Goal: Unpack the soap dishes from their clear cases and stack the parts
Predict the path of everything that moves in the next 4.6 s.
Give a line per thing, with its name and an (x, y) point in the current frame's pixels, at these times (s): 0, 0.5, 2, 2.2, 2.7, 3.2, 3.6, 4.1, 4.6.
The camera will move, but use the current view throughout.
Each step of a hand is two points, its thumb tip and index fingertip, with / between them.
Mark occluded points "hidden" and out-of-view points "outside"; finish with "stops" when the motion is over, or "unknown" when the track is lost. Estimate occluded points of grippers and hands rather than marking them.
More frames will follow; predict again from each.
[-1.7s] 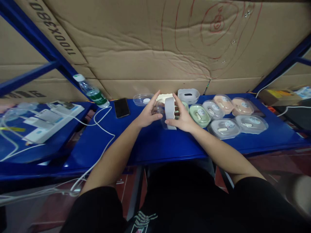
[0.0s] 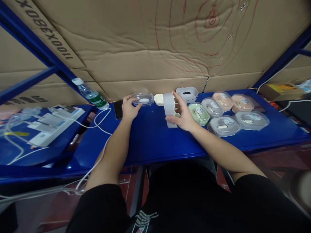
grey soap dish base: (170, 111) (169, 111) (152, 103) (145, 98) (136, 94) (138, 93) (161, 81) (176, 88) (187, 93)
cream drain insert: hidden hidden (161, 98) (162, 87) (162, 98) (164, 97) stops
left hand: (141, 104)/(138, 101) (145, 102)/(137, 96) (160, 110)/(148, 88) (150, 101)/(134, 85) (137, 95)/(119, 82) (144, 95)/(121, 83) (152, 99)/(132, 83) (180, 129)/(181, 112) (177, 127)/(177, 112)
right hand: (162, 119)/(170, 91) (163, 119)/(170, 91) (168, 106)/(171, 109) (166, 94)/(168, 96) (168, 99)/(166, 101) (157, 87)/(158, 88) (170, 92)/(167, 90) unknown

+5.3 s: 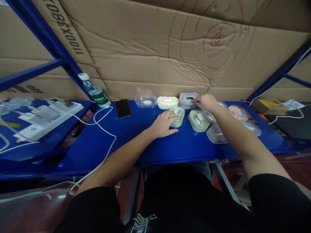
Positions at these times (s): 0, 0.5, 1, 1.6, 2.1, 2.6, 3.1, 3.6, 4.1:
green soap dish base: (177, 117) (177, 117) (176, 117) (174, 117) (170, 114) (172, 111) (173, 113) (198, 96) (205, 94)
clear plastic lid: (177, 114) (177, 114) (177, 114) (173, 115) (167, 112) (164, 113) (175, 111) (202, 96) (205, 95)
cream drain insert: hidden hidden hidden hidden hidden hidden (163, 106) (169, 96) (170, 99)
left hand: (177, 130)/(178, 117) (177, 131)/(178, 117) (177, 131)/(177, 117) (173, 126)/(171, 110) (166, 115)/(163, 105) (171, 119)/(163, 100) (169, 113)/(169, 100) (170, 107)/(169, 88) (169, 106)/(173, 98)
right hand: (197, 102)/(193, 102) (192, 104)/(188, 99) (188, 104)/(183, 99) (173, 113)/(172, 105) (167, 125)/(166, 106) (165, 126)/(169, 101) (165, 121)/(174, 98) (182, 100)/(202, 85) (179, 101)/(202, 83)

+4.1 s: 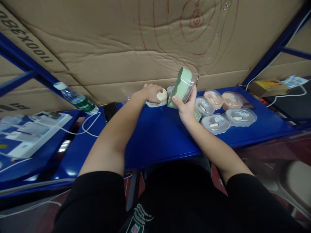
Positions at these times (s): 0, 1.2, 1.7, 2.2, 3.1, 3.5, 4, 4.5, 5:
green soap dish base: (179, 88) (143, 97) (89, 88) (92, 93) (141, 94) (180, 85) (178, 89) stops
clear plastic lid: (189, 87) (173, 98) (144, 97) (139, 98) (127, 100) stops
left hand: (159, 103)/(163, 93) (142, 95)/(139, 95) (110, 91)/(94, 87) (106, 97)/(92, 93) (152, 105)/(148, 102) (154, 107)/(151, 103) (155, 107)/(154, 105) stops
right hand: (164, 97)/(185, 74) (163, 102)/(171, 86) (143, 98)/(147, 104) unknown

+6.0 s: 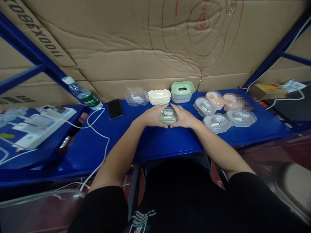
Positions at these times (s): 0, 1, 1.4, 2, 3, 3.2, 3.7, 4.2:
green soap dish base: (168, 117) (165, 115) (165, 115) (165, 115) (165, 115) (165, 115) (171, 109) (168, 104)
clear plastic lid: (168, 115) (140, 88) (127, 87) (125, 90) (135, 94) stops
left hand: (167, 128)/(169, 103) (127, 89)/(133, 90) (126, 89)/(124, 85) (133, 91)/(127, 88) (139, 98)/(137, 95) (141, 97)/(139, 93) (170, 118)/(170, 103) (170, 120)/(167, 99)
right hand: (170, 127)/(168, 104) (166, 122)/(170, 97) (166, 122)/(170, 98) (165, 122)/(170, 98) (165, 123)/(170, 99) (165, 122)/(170, 98) (168, 113)/(176, 93) (166, 114)/(172, 102)

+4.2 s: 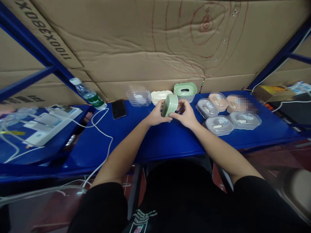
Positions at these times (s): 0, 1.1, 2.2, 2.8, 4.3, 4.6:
green soap dish base: (170, 106) (128, 92) (167, 77) (185, 87) (183, 89) (182, 88)
cream drain insert: hidden (156, 88) (161, 95) stops
left hand: (172, 121)/(169, 100) (135, 96)/(125, 88) (170, 111)/(160, 89) (170, 112)/(168, 100) stops
right hand: (168, 115)/(174, 103) (160, 97)/(158, 98) (164, 89)/(163, 87) (187, 96)/(185, 92) (186, 89)/(184, 90) (185, 90)/(184, 90)

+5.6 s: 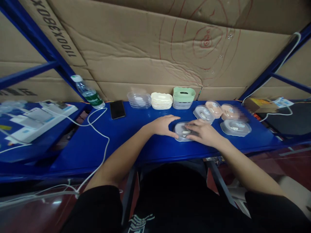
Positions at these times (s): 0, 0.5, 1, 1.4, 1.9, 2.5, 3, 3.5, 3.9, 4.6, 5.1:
grey soap dish base: (185, 132) (171, 120) stops
clear plastic lid: (185, 129) (171, 117) (171, 114) (138, 92) (136, 92) (135, 92) (149, 94) (149, 96) (140, 95) stops
left hand: (178, 138)/(181, 119) (168, 127)/(171, 110) (170, 124)/(169, 108) (143, 98)/(139, 89) (127, 95)/(134, 95) (141, 93)/(132, 94) (142, 97)/(134, 97) (147, 105)/(150, 100) (147, 102)/(149, 98) (151, 105)/(150, 101) (152, 103)/(151, 99)
right hand: (187, 137)/(183, 128) (171, 116)/(170, 104) (171, 122)/(174, 103) (171, 124)/(172, 105) (170, 125)/(171, 106) stops

